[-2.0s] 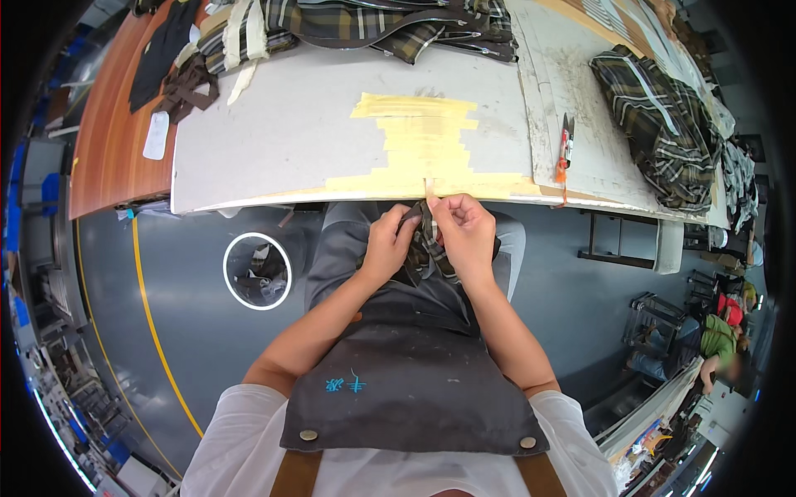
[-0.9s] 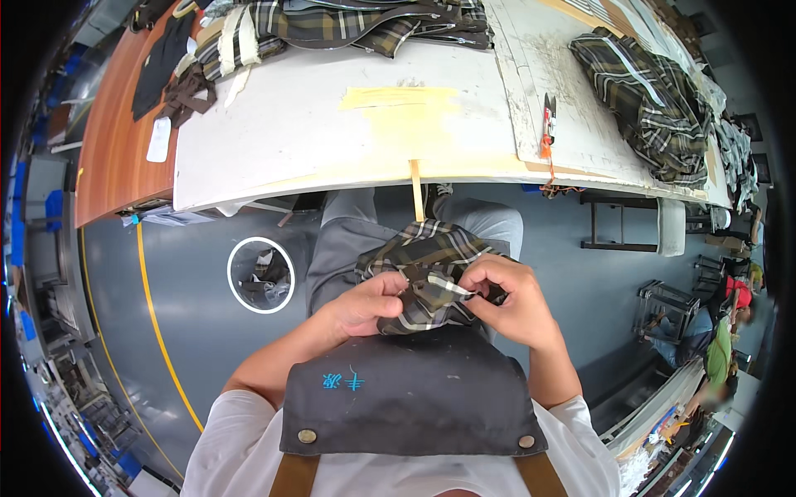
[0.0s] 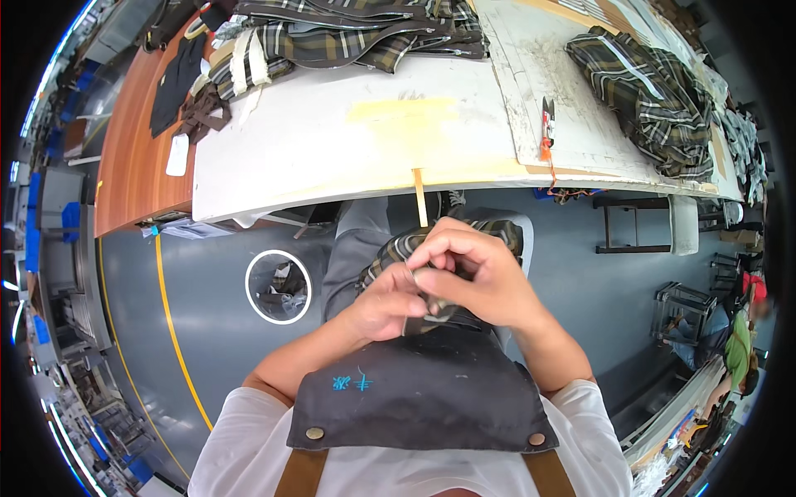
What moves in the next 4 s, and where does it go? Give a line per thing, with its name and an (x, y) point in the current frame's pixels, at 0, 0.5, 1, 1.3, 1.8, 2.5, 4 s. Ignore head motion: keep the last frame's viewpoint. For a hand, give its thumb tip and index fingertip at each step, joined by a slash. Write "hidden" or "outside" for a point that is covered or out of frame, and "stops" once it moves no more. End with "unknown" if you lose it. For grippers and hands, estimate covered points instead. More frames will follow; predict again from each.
plaid zippered fabric pouch: (429, 280) (422, 280) (433, 284) (433, 295) (483, 244) (461, 331) (428, 295)
left hand: (417, 307)/(446, 271) (396, 288)/(434, 258) (405, 283)/(439, 257) (386, 293)/(441, 269) (415, 301)/(416, 276) (426, 353)/(426, 333) (412, 258)/(439, 261)
right hand: (428, 285)/(419, 263) (440, 287)/(422, 255) (420, 308)/(411, 268) (431, 267)/(421, 249) (542, 204)/(547, 187) (507, 363)/(518, 332) (443, 257)/(439, 248)

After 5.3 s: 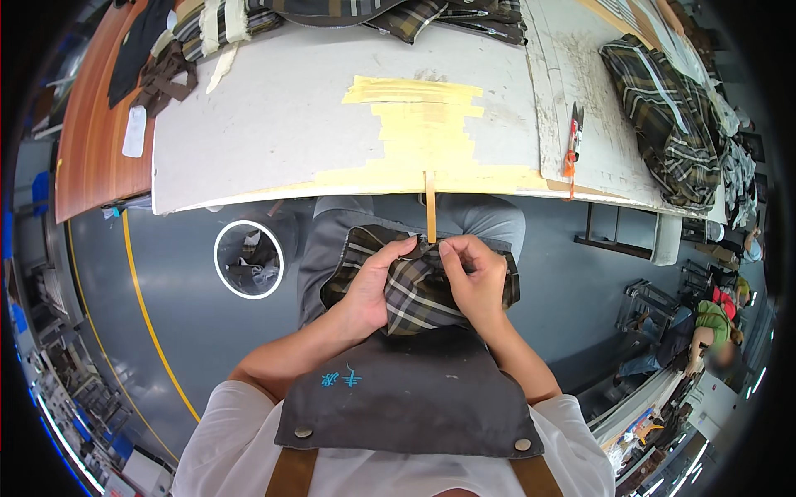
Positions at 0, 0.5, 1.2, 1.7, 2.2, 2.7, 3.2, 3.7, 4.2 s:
plaid zippered fabric pouch: (418, 286) (420, 286) (422, 283) (426, 284) (415, 270) (411, 254) (410, 271) (422, 278) (417, 279)
left hand: (413, 239)/(425, 244) (414, 235)/(424, 240) (410, 230)/(420, 234) (425, 227)/(435, 234) (414, 212)/(423, 219) (414, 189)/(426, 194) (429, 193)/(434, 205) (432, 226)/(424, 216) (420, 217)/(420, 220)
right hand: (443, 246)/(445, 247) (444, 241)/(445, 246) (450, 231)/(449, 239) (456, 228)/(453, 235) (446, 222)/(445, 229) (443, 242)/(449, 239) (435, 248)/(443, 250) (439, 189)/(441, 192) (434, 226)/(439, 219)

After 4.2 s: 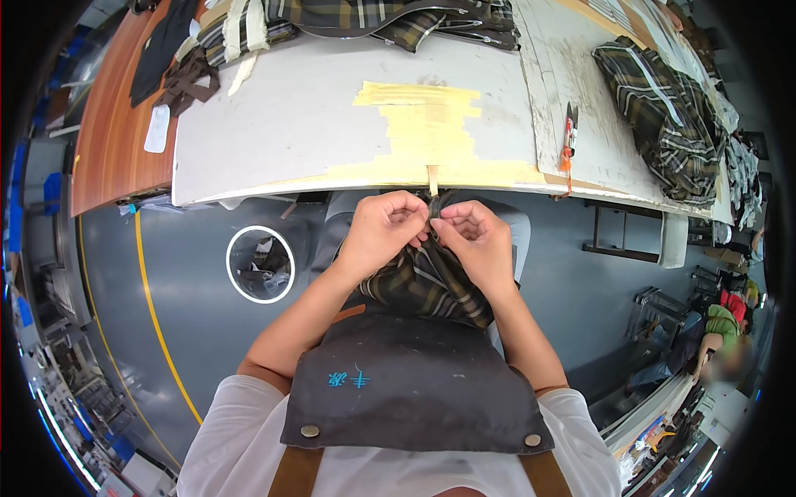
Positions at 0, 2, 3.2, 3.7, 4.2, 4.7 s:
right hand: (439, 223)/(444, 216) (441, 215)/(445, 210) (443, 209)/(444, 206) (444, 203)/(445, 204) (442, 204)/(443, 205) (441, 198)/(441, 197)

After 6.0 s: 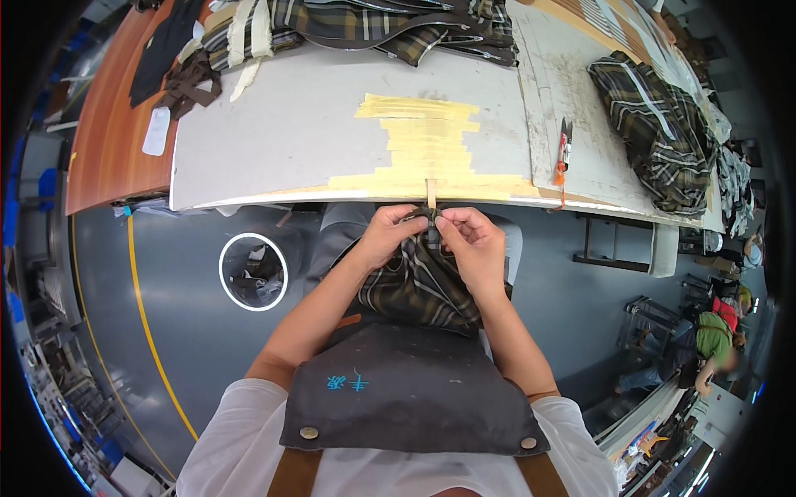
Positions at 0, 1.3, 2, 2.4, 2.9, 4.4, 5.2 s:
plaid zippered fabric pouch: (420, 276) (418, 274) (419, 276) (427, 293) (435, 351) (436, 355) hidden
left hand: (423, 224)/(432, 213) (427, 221)/(432, 219) (421, 216)/(427, 213) (406, 250)/(408, 254) (345, 319)/(443, 306) (378, 304)/(429, 292) unknown
right hand: (438, 222)/(439, 216) (437, 212)/(439, 211) (441, 208)/(437, 212) (442, 287)/(451, 285) (456, 337)/(469, 327) (448, 349)/(421, 296) (648, 131)/(660, 126)

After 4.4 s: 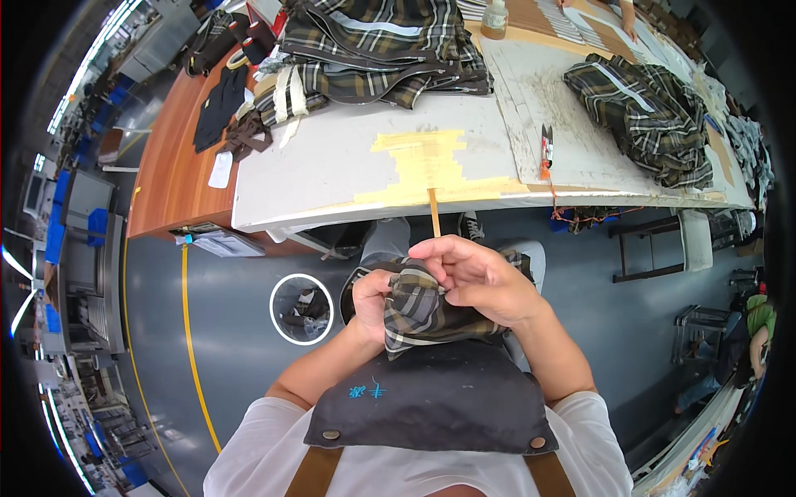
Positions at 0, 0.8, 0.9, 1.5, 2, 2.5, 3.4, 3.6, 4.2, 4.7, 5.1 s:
plaid zippered fabric pouch: (429, 304) outside outside outside (333, 2) (333, 2) (333, 2) (333, 2) hidden hidden hidden
plaid zippered fabric pouch: (632, 109) (632, 109) (632, 109) (633, 115) (550, 109) (519, 164) (553, 336) (543, 324) (497, 281) (482, 279) (460, 270)
left hand: (389, 279)/(432, 270) outside outside (391, 43)/(382, 29) (543, 70)/(545, 60) (471, 96)/(449, 2) (512, 302)/(532, 281) (501, 285)/(510, 271) (429, 268)/(432, 248) (425, 264)/(429, 250) (443, 270)/(431, 249)
right hand: (439, 299)/(414, 257) (619, 109)/(628, 99) (624, 102)/(636, 92) (659, 105)/(666, 104) (567, 200)/(574, 167) (551, 303)/(645, 192) (548, 310)/(536, 288) (538, 293)/(535, 274) (542, 265)/(536, 246) (503, 266)/(497, 253) (471, 270)/(460, 251)

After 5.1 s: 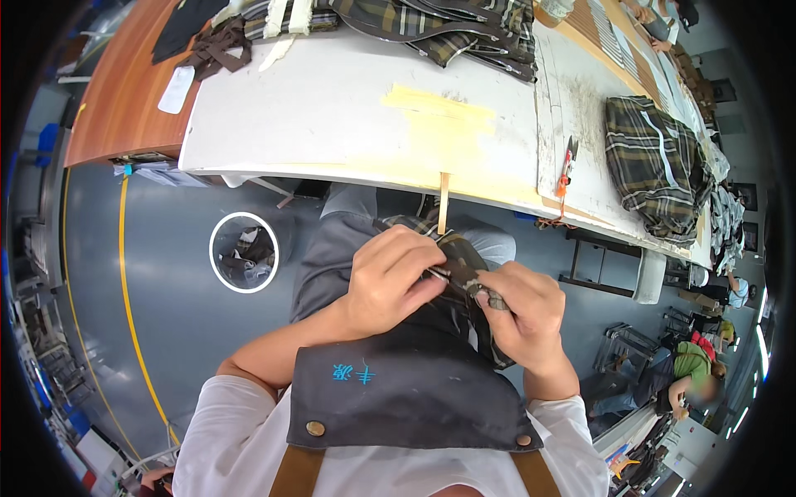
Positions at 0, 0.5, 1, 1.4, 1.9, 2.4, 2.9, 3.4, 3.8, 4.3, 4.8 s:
plaid zippered fabric pouch: (460, 280) (448, 279) (444, 282) (433, 286) (430, 273) (432, 269) (431, 250) (422, 256) (426, 262) stops
left hand: (440, 275)/(439, 256) (429, 279)/(421, 271) (436, 300)/(450, 284) (424, 279)/(437, 286) (415, 238)/(434, 250) (417, 227)/(435, 238) (423, 216)/(423, 214) (427, 211)/(412, 213) (428, 216)/(429, 217) stops
right hand: (482, 294)/(481, 275) (473, 292)/(476, 273) (447, 298)/(451, 274) (424, 297)/(435, 275) (441, 255)/(444, 254) (441, 243)/(440, 249) (444, 227)/(446, 227) (430, 253)/(437, 255) (439, 220)/(439, 221) (438, 221)/(438, 222) (439, 219)/(446, 213)

